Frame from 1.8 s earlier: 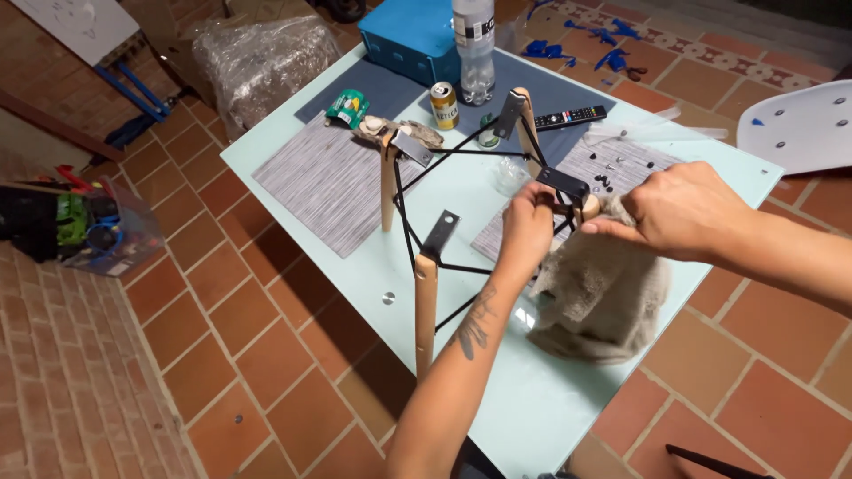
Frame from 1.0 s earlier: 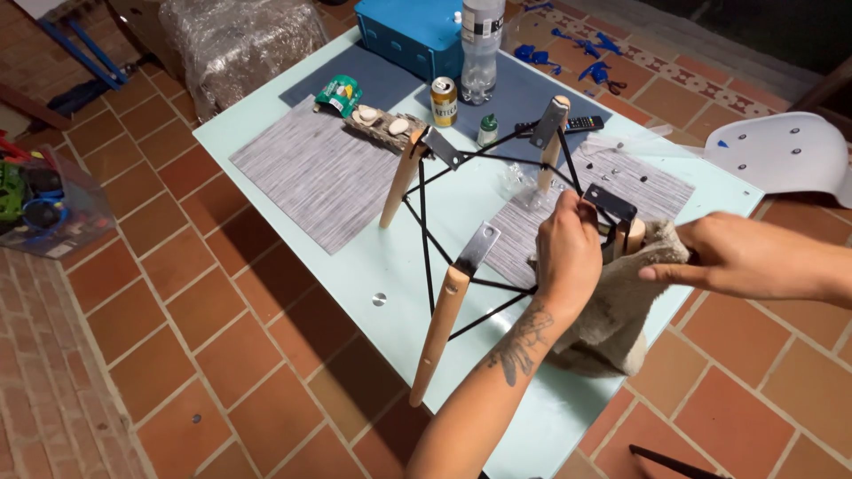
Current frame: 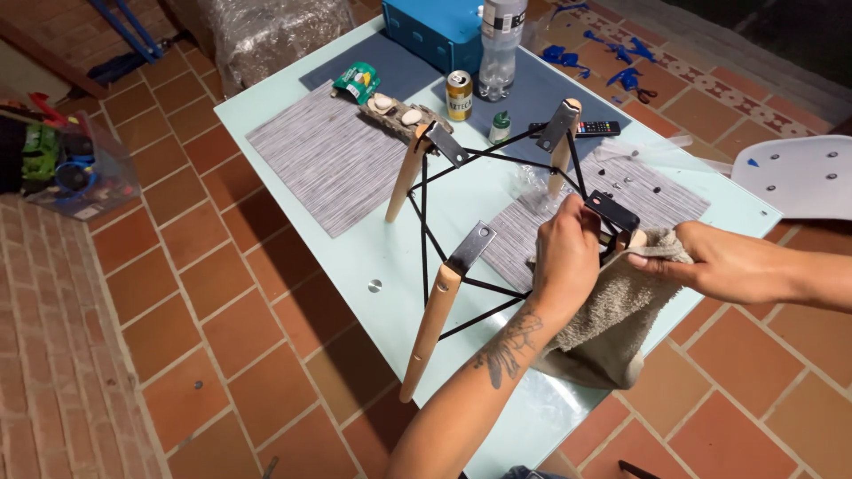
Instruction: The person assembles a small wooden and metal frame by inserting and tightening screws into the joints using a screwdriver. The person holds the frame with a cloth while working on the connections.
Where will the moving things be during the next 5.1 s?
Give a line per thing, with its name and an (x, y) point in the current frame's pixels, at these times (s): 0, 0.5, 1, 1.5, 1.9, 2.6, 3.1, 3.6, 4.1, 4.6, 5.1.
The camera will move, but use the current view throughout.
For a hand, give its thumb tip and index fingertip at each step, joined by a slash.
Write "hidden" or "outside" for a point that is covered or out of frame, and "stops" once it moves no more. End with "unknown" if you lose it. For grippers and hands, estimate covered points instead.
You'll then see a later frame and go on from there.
small metal screwdriver tool: (606, 239) (599, 240) (593, 234) (594, 229) (582, 227) (582, 230) (573, 228) (575, 223) (585, 228) (590, 229) (595, 228)
left hand: (577, 235)/(594, 229) (569, 234)/(591, 232) (576, 227)/(603, 227) (578, 221)/(595, 214) (573, 198)/(595, 211) (562, 242)/(575, 208) (567, 236)/(549, 196) (574, 233)/(579, 207) (564, 216)/(585, 225) (568, 224)/(584, 215) (571, 228)/(585, 218)
right hand: (628, 268)/(698, 252) (630, 271)/(703, 254) (633, 254)/(707, 251) (623, 243)/(703, 243) stops

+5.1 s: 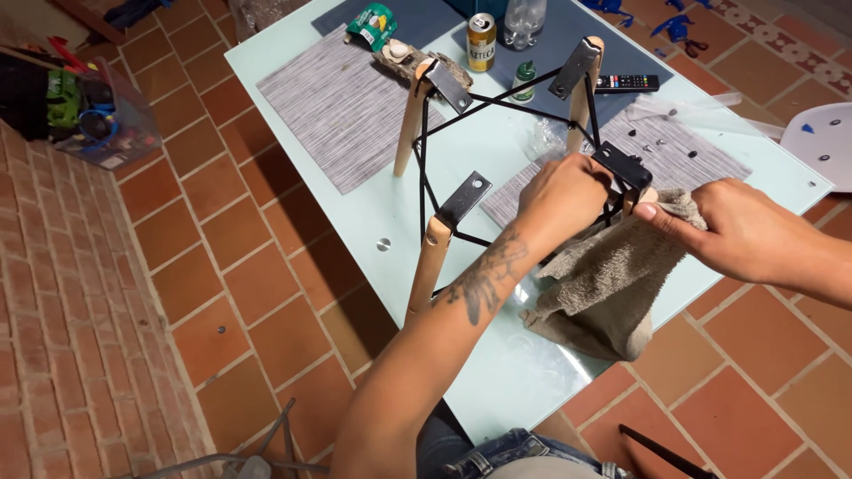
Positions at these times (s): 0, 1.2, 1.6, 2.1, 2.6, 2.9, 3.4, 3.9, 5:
small metal screwdriver tool: (612, 194) (598, 186) (608, 194) (609, 194) hidden hidden hidden (590, 193) (597, 193)
left hand: (585, 192)/(602, 183) (578, 168)/(596, 175) (605, 167)/(606, 192) (600, 187)/(602, 196) (602, 185)/(595, 199) (593, 194)/(595, 203) (596, 189)/(595, 205) (568, 203)/(583, 178) (590, 198)/(589, 194)
right hand: (638, 211)/(726, 212) (638, 206)/(718, 213) (639, 209)/(719, 213) (640, 210)/(721, 213) (633, 214)/(719, 216) (630, 214)/(718, 215) (627, 216)/(715, 221) stops

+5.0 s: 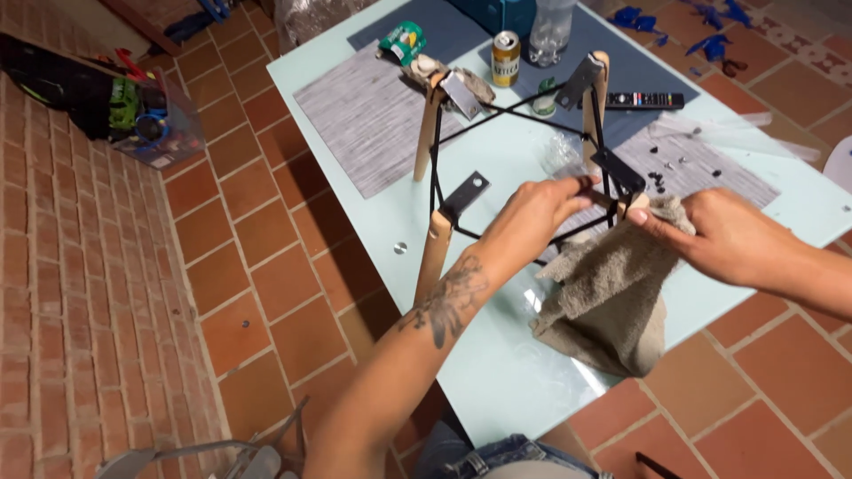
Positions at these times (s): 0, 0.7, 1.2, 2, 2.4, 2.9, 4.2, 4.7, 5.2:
wooden and metal chair frame: (506, 184) (511, 190) (513, 185) (508, 185) (512, 181) (509, 167) (505, 187) stops
small metal screwdriver tool: (598, 197) (606, 200) (603, 198) (607, 204) hidden hidden (579, 186) (598, 191) (600, 197)
left hand: (591, 201)/(591, 198) (591, 181)/(595, 198) (591, 182)/(601, 183) (593, 189)/(597, 205) (586, 200)/(594, 214) (588, 199)/(569, 217) (564, 170)/(572, 183) (577, 167)/(579, 176) (585, 181)/(591, 200)

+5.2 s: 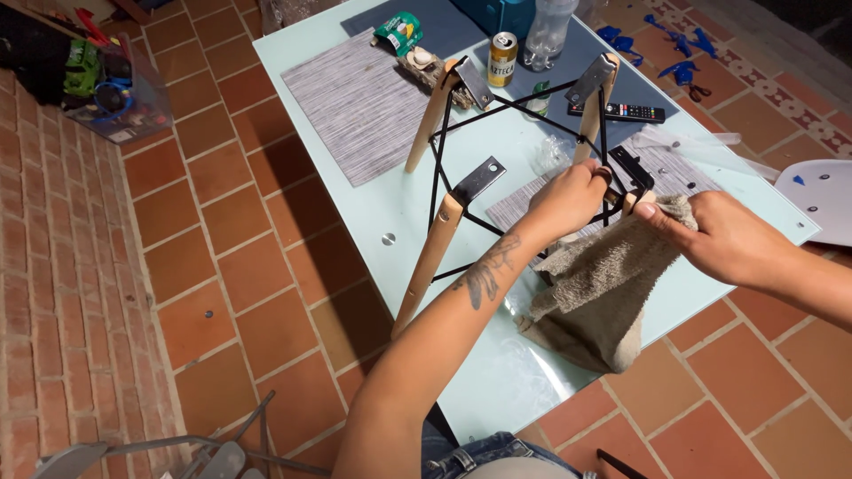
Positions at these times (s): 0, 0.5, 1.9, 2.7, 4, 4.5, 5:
left hand: (599, 175)/(601, 194) (605, 183)/(601, 195) (606, 171)/(602, 188) (597, 184)/(586, 193) (621, 211)/(593, 197) (587, 193)/(588, 191) (577, 192)/(572, 187)

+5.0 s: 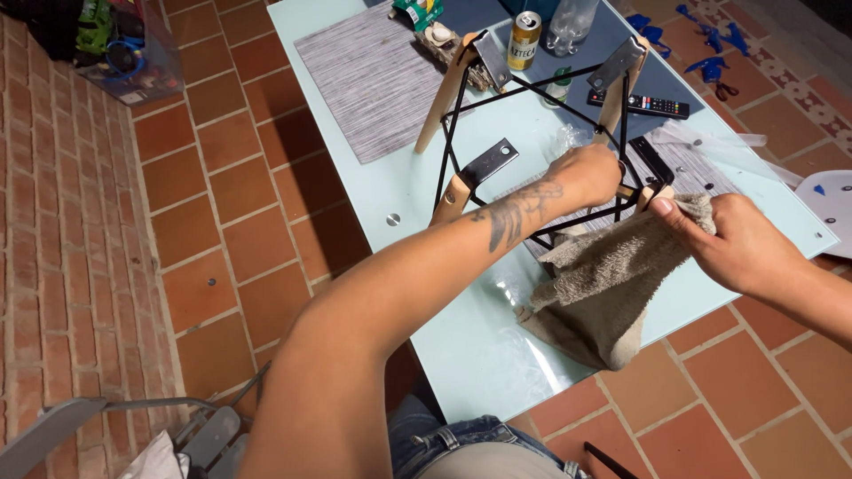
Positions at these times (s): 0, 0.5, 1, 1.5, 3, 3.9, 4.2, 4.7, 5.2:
wooden and metal chair frame: (527, 157) (532, 160) (531, 156) (530, 159) (537, 155) (599, 120) (618, 134) (645, 117) (628, 103)
grey-beige cloth: (604, 281) (608, 279) (606, 277) (606, 278) (618, 277) (700, 260) (715, 281) (754, 269) (729, 242)
left hand: (593, 188)/(588, 183) (610, 160)/(606, 193) (604, 178)/(616, 172) (592, 164)/(614, 160) (638, 181)/(621, 186) (720, 231)/(642, 150) (715, 230)/(651, 144) (741, 227)/(655, 157) (652, 212)/(606, 135)
right hand: (655, 206)/(726, 232) (662, 204)/(690, 198) (657, 199)/(666, 173) (656, 202)/(663, 178) (650, 226)/(666, 179) (781, 222)/(675, 108) (748, 230)/(653, 119) (771, 236)/(635, 144) (695, 220)/(611, 136)

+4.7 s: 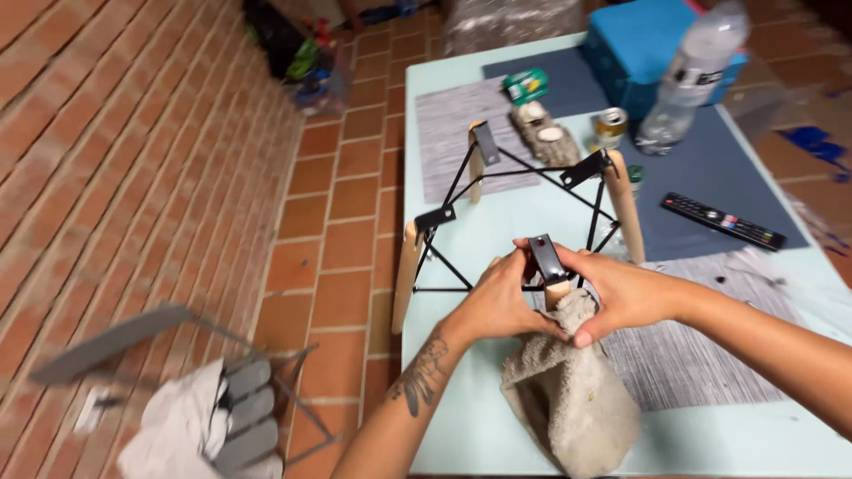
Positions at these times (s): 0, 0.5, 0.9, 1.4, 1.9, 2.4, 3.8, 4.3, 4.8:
wooden and metal chair frame: (516, 229) (543, 211) (537, 209) (529, 189) (543, 184) (536, 182) (530, 179) stops
grey-beige cloth: (572, 389) (616, 364) (618, 366) (626, 327) (640, 312) (638, 307) (633, 302) stops
left hand: (569, 346)/(544, 264) (553, 312)/(529, 233) (557, 307)/(542, 300) (544, 255)/(523, 263) (550, 242)/(520, 245) (513, 251)/(511, 247) (524, 245)/(513, 246) (531, 237)/(508, 247) (532, 236)/(511, 245)
right hand: (572, 361)/(517, 249) (565, 330)/(524, 235) (546, 319)/(525, 259) (532, 235)/(496, 202) (502, 233)/(478, 235) (484, 247)/(506, 255) (484, 258)/(498, 259) (482, 248)/(492, 261) (481, 256)/(498, 272)

